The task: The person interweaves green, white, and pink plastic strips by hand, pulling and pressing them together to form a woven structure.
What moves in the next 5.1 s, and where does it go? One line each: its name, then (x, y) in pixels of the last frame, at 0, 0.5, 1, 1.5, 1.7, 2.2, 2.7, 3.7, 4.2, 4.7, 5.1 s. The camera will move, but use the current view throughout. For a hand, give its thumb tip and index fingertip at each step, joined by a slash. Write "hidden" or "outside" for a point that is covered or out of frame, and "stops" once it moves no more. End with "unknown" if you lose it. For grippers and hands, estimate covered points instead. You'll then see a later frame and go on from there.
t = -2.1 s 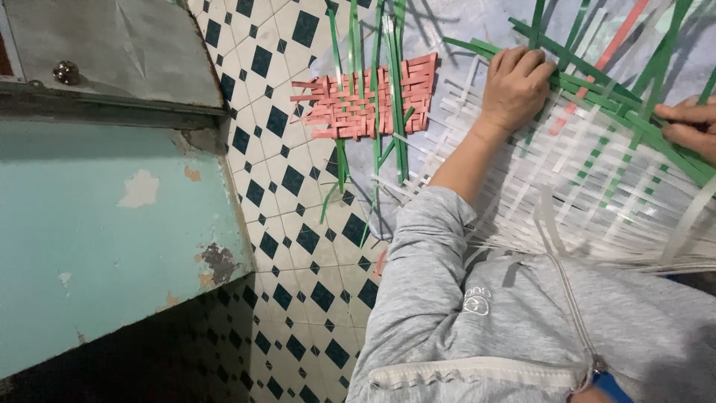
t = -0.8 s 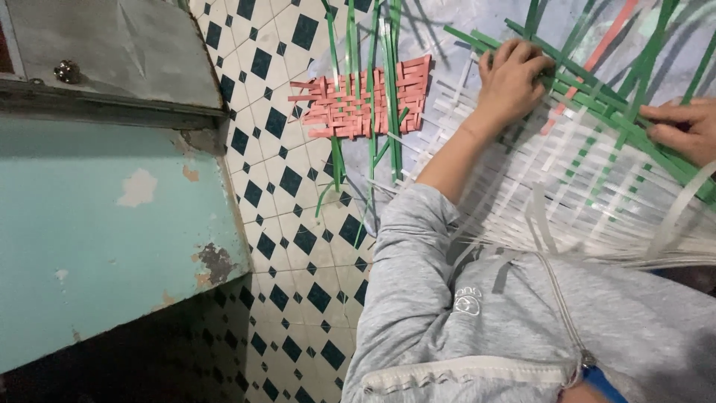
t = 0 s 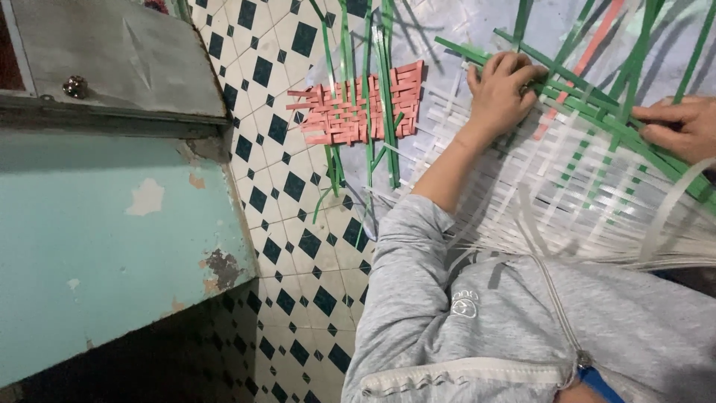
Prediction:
left hand: (529, 90)/(541, 69) (499, 75)/(503, 49) (501, 72)/(509, 59) (502, 71)/(513, 55) (501, 77)/(518, 61) (510, 64)/(519, 53) (525, 60)/(520, 66) (523, 72)/(519, 75) (528, 60)/(525, 55) (533, 56)/(531, 34) (522, 59)/(534, 20)
right hand: (647, 128)/(638, 110) (642, 130)/(634, 112) (643, 131)/(634, 114) (639, 133)/(630, 115) (639, 136)/(630, 117) (642, 137)/(634, 117) (643, 137)/(634, 116) (648, 131)/(636, 113) (649, 128)/(640, 104) (647, 127)/(640, 106) (654, 115)/(645, 90)

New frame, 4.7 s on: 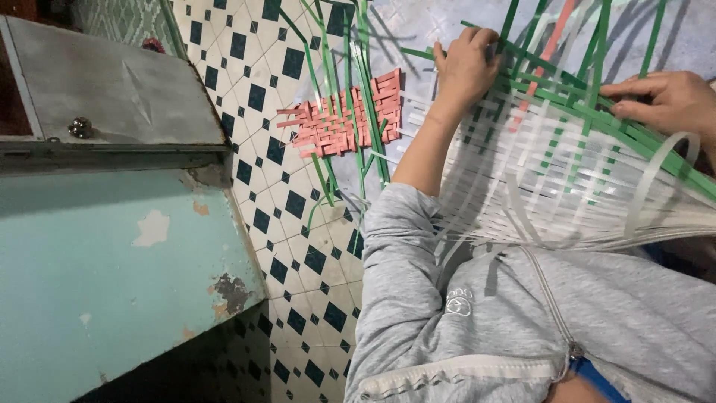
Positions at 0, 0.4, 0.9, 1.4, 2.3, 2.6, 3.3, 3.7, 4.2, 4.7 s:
long green plastic strip: (539, 64) (539, 62) (542, 61) (539, 55) (536, 60) (537, 46) (540, 42) (550, 40) (540, 47) (541, 45)
left hand: (501, 58)/(496, 38) (492, 61)/(498, 24) (494, 58)/(500, 22) (582, 120)/(598, 99) (580, 114)/(582, 100) (575, 111)/(581, 100) (578, 113)/(582, 98) (579, 111)/(587, 89) stops
right hand: (621, 114)/(611, 94) (624, 102)/(612, 79) (626, 97)/(614, 69) (627, 90)/(613, 68) (619, 82)/(623, 85) (619, 78)/(622, 81) (613, 84)/(614, 78) stops

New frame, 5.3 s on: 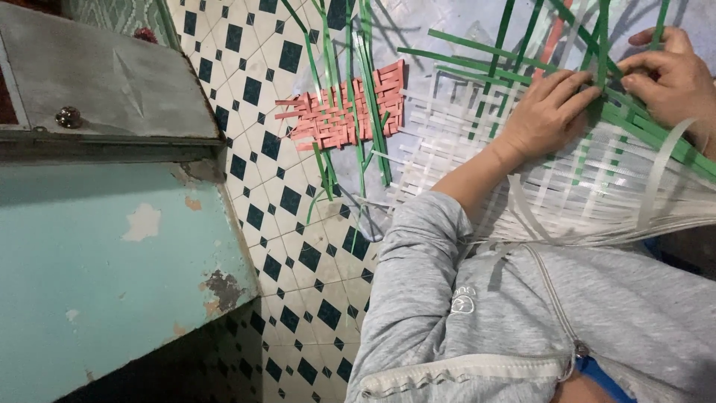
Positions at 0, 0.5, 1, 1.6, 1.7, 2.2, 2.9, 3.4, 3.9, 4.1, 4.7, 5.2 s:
long green plastic strip: (582, 30) (590, 34) (591, 32) (594, 32) (594, 32) (599, 30) (617, 33) (599, 52) (570, 40) (550, 61) (616, 38) (570, 46)
left hand: (584, 107)/(596, 86) (585, 110)/(599, 84) (590, 117)/(607, 83) (591, 115)/(610, 83) (590, 116)/(610, 84) (591, 114)/(611, 83) (631, 118)/(628, 87) (646, 107)/(626, 93) (640, 109)/(623, 92) (644, 111)/(627, 88) (641, 113)/(627, 97) (639, 109)/(626, 88)
right hand: (630, 83)/(623, 72) (631, 81)/(624, 68) (631, 79)/(624, 68) (634, 79)/(626, 68) (633, 79)/(626, 67) (637, 78)/(631, 65) (641, 78)/(636, 62) (637, 82)/(638, 73) (625, 89)/(629, 67) (625, 90)/(630, 77) (661, 58)/(669, 48) (646, 77)/(633, 70)

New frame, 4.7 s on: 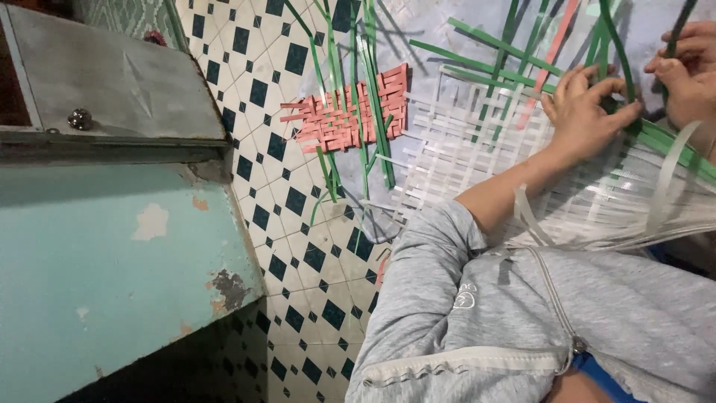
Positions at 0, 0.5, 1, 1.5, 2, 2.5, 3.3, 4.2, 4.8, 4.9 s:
white and green woven mat: (553, 163) (551, 164) (551, 162) (554, 158) (555, 154) stops
long green plastic strip: (615, 39) (570, 47) (546, 62) (537, 54) (547, 37) (542, 39) (553, 33) (536, 51) (548, 36) (547, 35)
left hand: (640, 113)/(627, 97) (638, 108)/(626, 88) (632, 108)/(624, 93) (585, 83)/(576, 71) (587, 86)/(592, 73) (582, 83)/(588, 71) (578, 68)/(566, 52) (580, 60)/(571, 56) (576, 66)/(566, 62) (576, 65)/(569, 62)
right hand: (660, 58)/(668, 48) (645, 77)/(632, 71) (630, 89)/(623, 77) (631, 86)/(621, 82) (612, 78)/(624, 75) (610, 81)/(609, 52) (605, 78)/(608, 61) (606, 78)/(605, 65) (610, 78)/(609, 62) (610, 78)/(610, 62)

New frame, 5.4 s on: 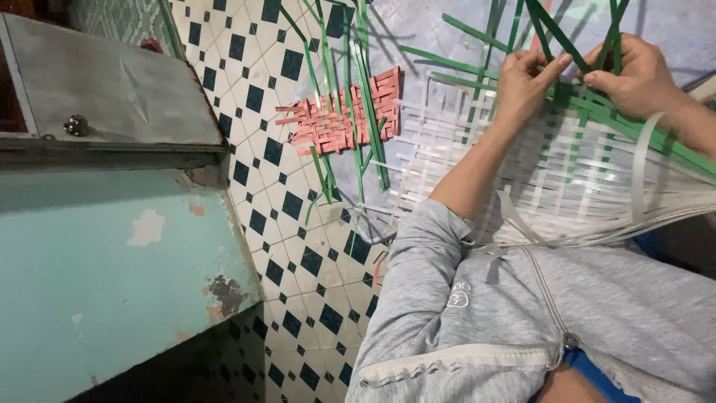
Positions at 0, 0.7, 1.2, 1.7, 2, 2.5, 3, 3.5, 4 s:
long green plastic strip: (556, 31) (536, 37) (534, 37) (537, 40) (525, 43) (524, 42) (523, 44) (516, 59) (517, 56)
left hand: (565, 63)/(549, 76) (563, 71)/(551, 63) (563, 74)/(551, 64) (564, 75)/(552, 68) (566, 82)/(557, 74) (553, 81)/(550, 47) (567, 77)/(551, 43) (548, 75)/(531, 53) (560, 81)/(535, 46)

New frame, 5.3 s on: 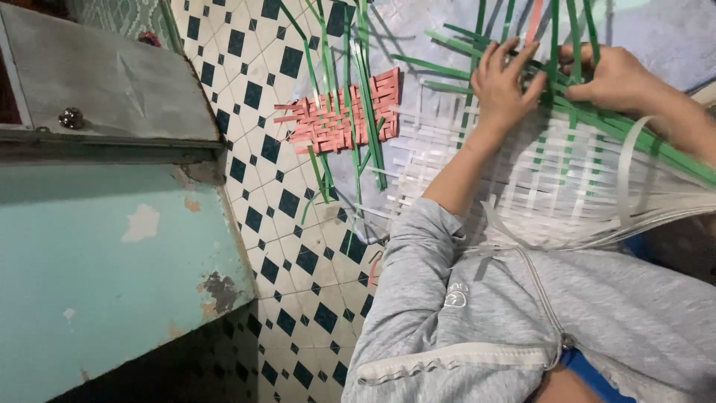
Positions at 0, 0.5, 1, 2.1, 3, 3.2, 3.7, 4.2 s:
pink plastic strip: (535, 22) (535, 22) (533, 24) (545, 26) (479, 28) (444, 55) (540, 31) (530, 35)
left hand: (544, 77)/(539, 46) (531, 68)/(528, 39) (529, 46)/(525, 26) (511, 63)/(515, 44) (513, 60)/(513, 67) (516, 59)/(501, 81) (531, 74)/(529, 50) (521, 74)/(515, 40)

